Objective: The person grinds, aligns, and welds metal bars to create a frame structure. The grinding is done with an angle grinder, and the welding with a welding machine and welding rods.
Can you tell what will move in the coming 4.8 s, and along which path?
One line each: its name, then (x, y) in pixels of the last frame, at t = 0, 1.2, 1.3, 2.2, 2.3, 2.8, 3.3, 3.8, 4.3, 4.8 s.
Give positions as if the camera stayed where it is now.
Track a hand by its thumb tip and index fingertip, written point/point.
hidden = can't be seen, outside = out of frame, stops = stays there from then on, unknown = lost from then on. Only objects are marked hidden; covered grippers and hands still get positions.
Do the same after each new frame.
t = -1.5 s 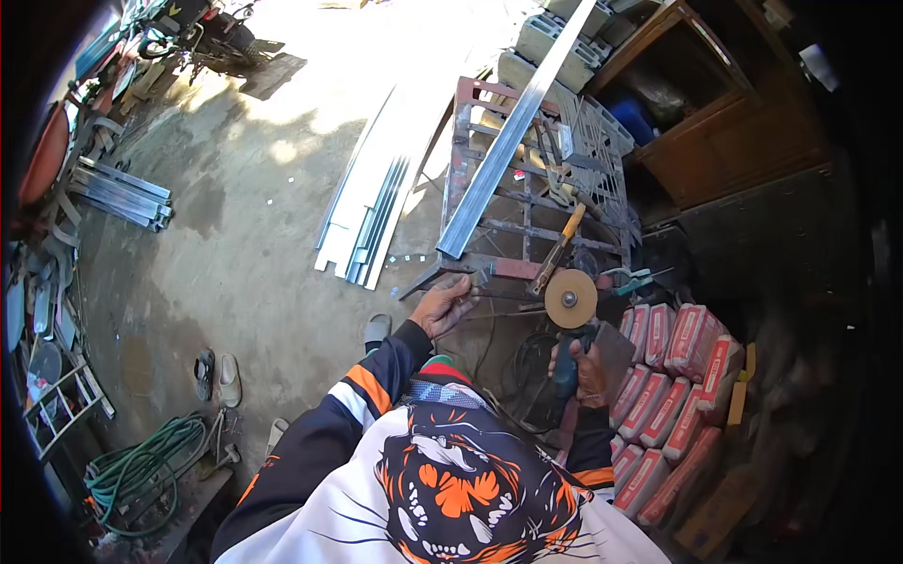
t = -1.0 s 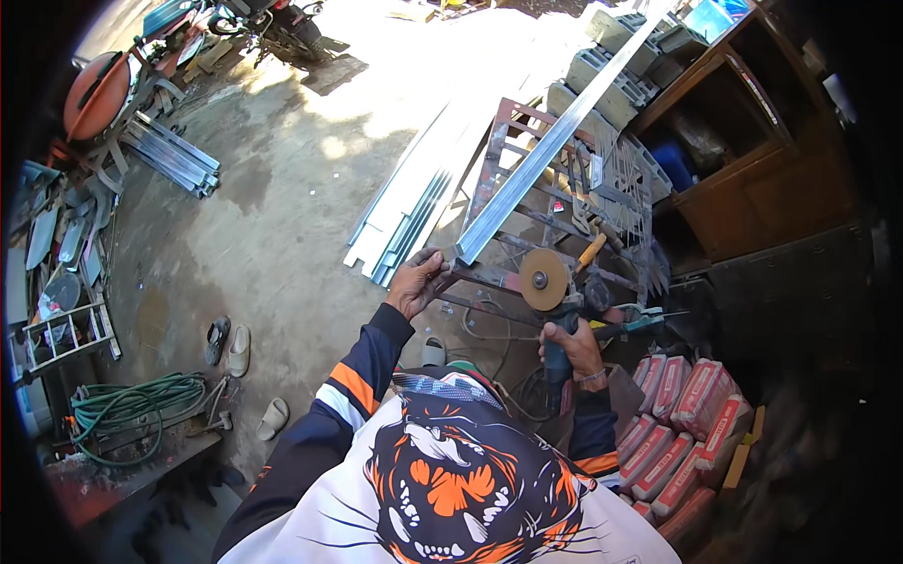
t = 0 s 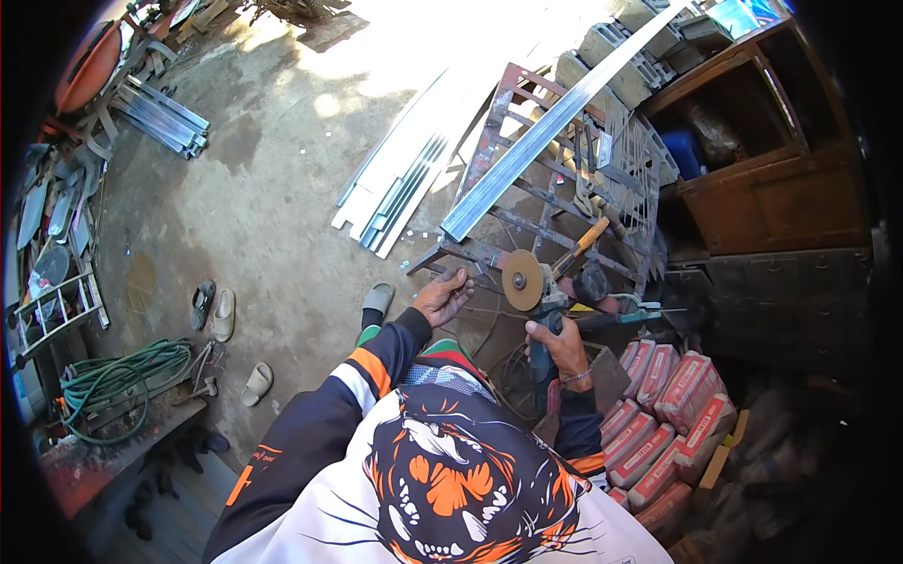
angle grinder: (542, 321) (567, 278) (569, 272) (556, 246) (555, 243) (556, 244) (554, 242) (556, 236) stops
small flat metal piece: (467, 283) (493, 274) (492, 270) (496, 268) (497, 266) stops
left hand: (460, 272)/(464, 270) (484, 262)/(484, 253) (483, 260)/(484, 253) (486, 256)/(488, 248) stops
right hand: (531, 325)/(535, 326) (559, 295)/(566, 286) (562, 288)/(566, 275) (552, 264)/(568, 237) (552, 264)/(568, 236) (554, 265)/(571, 236) (553, 265)/(569, 237) (554, 260)/(572, 232) stops

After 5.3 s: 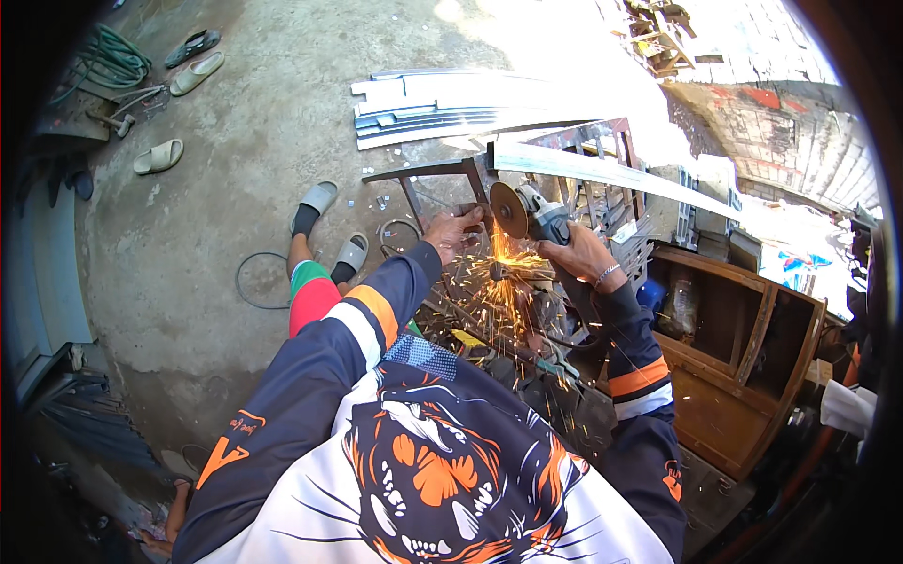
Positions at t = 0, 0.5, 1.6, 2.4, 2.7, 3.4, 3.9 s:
angle grinder: (552, 230) (554, 236) (551, 229) (611, 309) (608, 319) (574, 255) (571, 233)
small flat metal piece: (480, 226) (481, 226) (480, 224) (469, 167) (472, 203) (459, 132) (447, 91)
left hand: (482, 210)/(483, 211) (483, 210)/(485, 213) (483, 209)/(483, 209) (473, 191)/(463, 189) (476, 210)/(469, 199) (454, 138)/(455, 125) (439, 82)/(432, 78)
right hand: (540, 248)/(565, 246) (543, 256)/(564, 254) (540, 248)/(562, 247) (613, 292)/(594, 298) (612, 308)/(589, 308) (580, 284)/(557, 251) (569, 227)/(549, 227)

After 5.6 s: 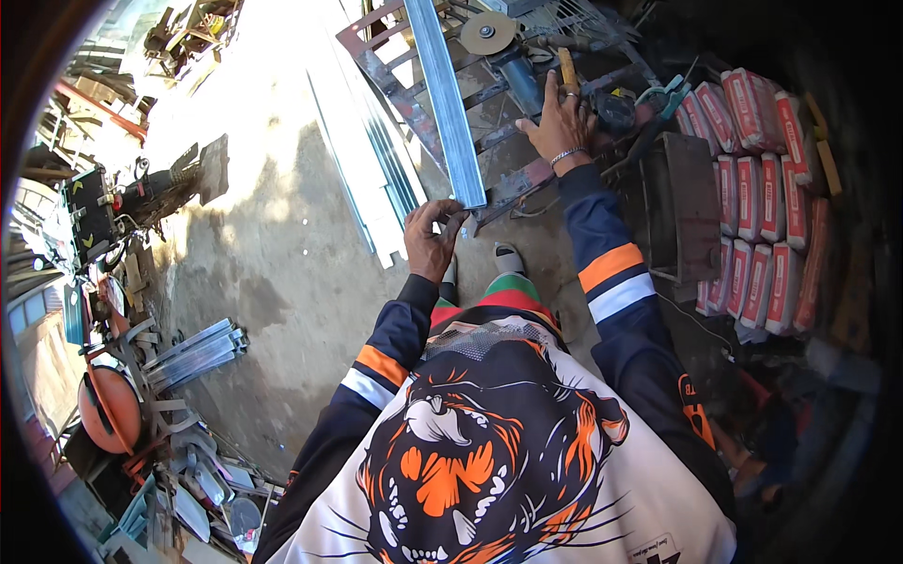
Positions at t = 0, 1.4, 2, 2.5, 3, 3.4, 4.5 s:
small flat metal piece: (460, 214) (475, 218) (466, 205) (460, 191) (477, 192) (482, 187) (479, 182)
long galvanized metal tube: (439, 73) (439, 73) (439, 73) (431, 64) (440, 56) stops
left hand: (463, 218)/(456, 215) (462, 217)/(453, 211) (457, 205)/(449, 199) (442, 195)/(450, 171) (459, 198)/(495, 172) (466, 192)/(502, 163) (460, 189)/(492, 161)
right hand: (522, 123)/(555, 72) (486, 227)/(493, 228) (466, 213)/(474, 213) (447, 206)/(474, 196) (458, 209)/(497, 203) (468, 204)/(496, 199) (458, 189)/(489, 195)

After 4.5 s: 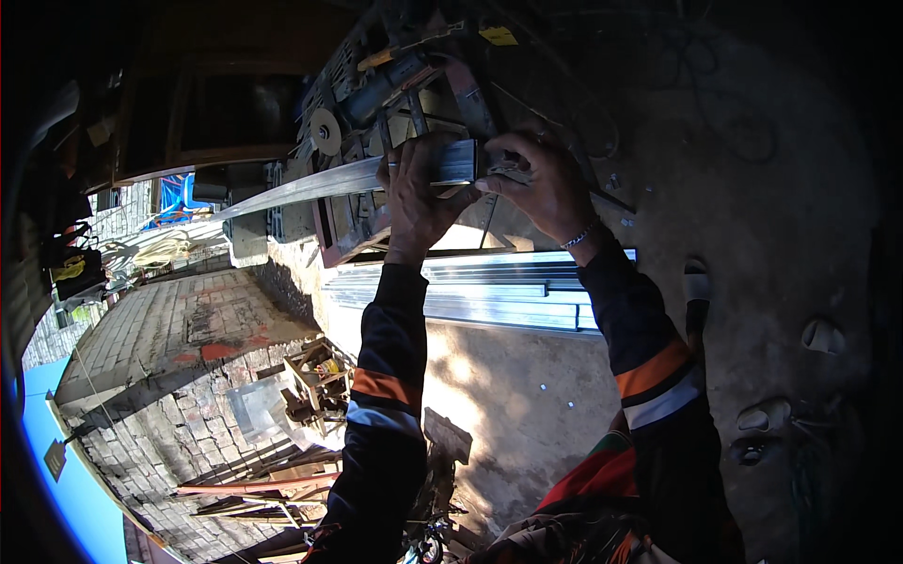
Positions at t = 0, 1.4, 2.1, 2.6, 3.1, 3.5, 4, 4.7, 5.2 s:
wooden-handled hammer: (409, 47) (409, 47) (409, 47) (409, 47) (409, 47) (409, 47) (409, 47) (409, 47) (386, 69)
small flat metal piece: (477, 161) (476, 162) (476, 163) (479, 164) (475, 171) (475, 182) (475, 192) (497, 183) (501, 177)
left hand: (490, 189)/(452, 142) (489, 191)/(449, 143) (487, 193)/(456, 144) (489, 191)/(451, 149) (491, 188)/(449, 152) (485, 197)/(445, 162) (488, 205)/(444, 170) (501, 201)/(466, 152) (507, 201)/(468, 148)
right hand: (480, 189)/(493, 151) (485, 192)/(484, 140) (483, 190)/(487, 148) (471, 198)/(493, 171) (484, 195)/(488, 179) (496, 204)/(497, 176) (482, 222)/(483, 166) (420, 39)/(420, 28) (376, 66)/(370, 64)

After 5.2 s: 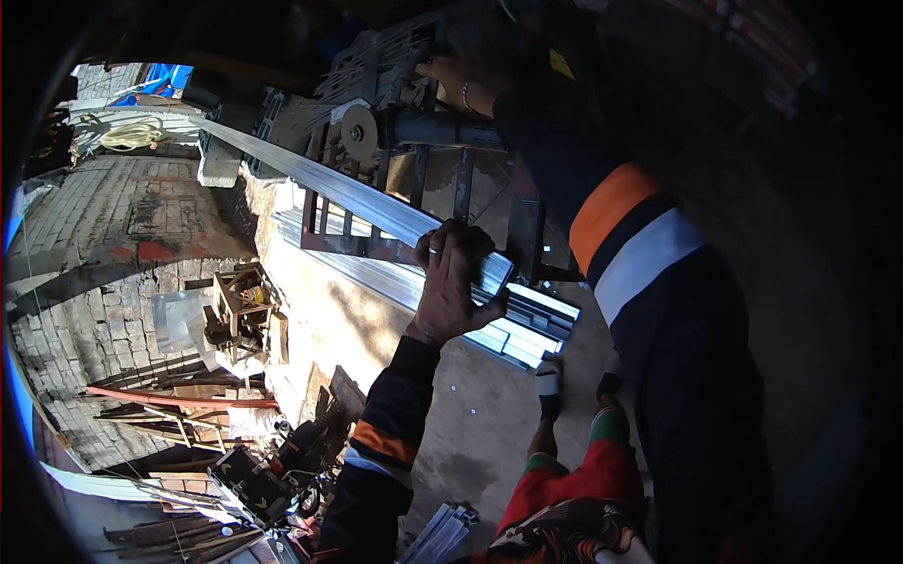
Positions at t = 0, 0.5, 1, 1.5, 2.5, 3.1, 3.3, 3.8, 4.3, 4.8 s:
wooden-handled hammer: (440, 82) (586, 253) (505, 341) (503, 333) (519, 336) (552, 348) (534, 346) (506, 338) (513, 339) (516, 339)
small flat metal piece: (505, 276) (489, 275) (489, 253) (493, 246) (485, 249) (482, 253) (480, 252) (480, 254) (488, 255) (490, 256)
left hand: (499, 292)/(491, 242) (484, 287)/(472, 239) (490, 269)/(473, 226) (493, 264)/(475, 223) (485, 264)/(472, 220) (486, 276)/(498, 236) (483, 273)/(494, 234) (483, 278)/(500, 229) (486, 280)/(500, 236) (487, 279)/(502, 238)
right hand: (433, 75)/(426, 66) (564, 290)/(557, 279) (490, 349)/(483, 354) (484, 339)/(484, 340) (503, 343)/(501, 349) (539, 355)/(531, 358) (518, 360)/(513, 359) (488, 349)/(486, 350) (497, 352)/(492, 356) (501, 353)/(496, 354)

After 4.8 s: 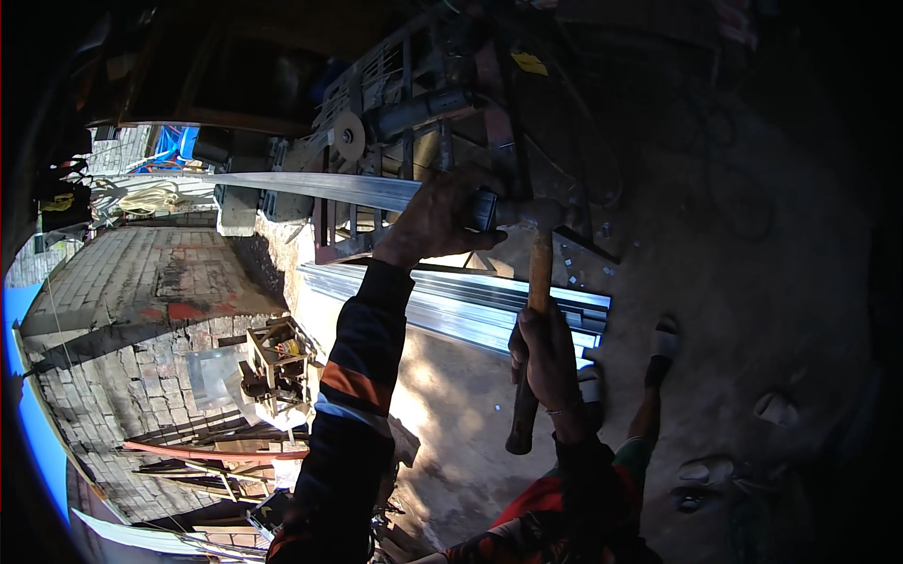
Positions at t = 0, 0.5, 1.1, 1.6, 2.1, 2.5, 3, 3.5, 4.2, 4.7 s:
wooden-handled hammer: (538, 293) (538, 291) (540, 289) (543, 292) (570, 298) (614, 300) (630, 306) (633, 323) (636, 321) (633, 296)
small flat metal piece: (492, 211) (493, 213) (493, 213) (493, 217) (487, 226) (486, 229) (490, 234) (490, 223) (494, 219) (495, 215)
long galvanized metal tube: (348, 188) (350, 187) (347, 187) (342, 184) (352, 171) (357, 165) (366, 174) (373, 180) stops
left hand: (496, 238)/(499, 190) (498, 238)/(500, 191) (499, 232)/(494, 175) (494, 230)/(480, 188) (491, 238)/(482, 195) (484, 248)/(481, 207) (485, 268)/(493, 235) (504, 258)/(493, 252) (497, 250)/(485, 245) (450, 286)/(452, 297)
right hand: (525, 311)/(520, 316) (524, 310)/(521, 315) (525, 308)/(522, 309) (530, 314)/(528, 318) (556, 326)/(557, 332) (605, 326)/(606, 326) (623, 328)/(624, 329) (628, 341)/(627, 348) (635, 335)/(633, 339) (623, 323)/(625, 324)

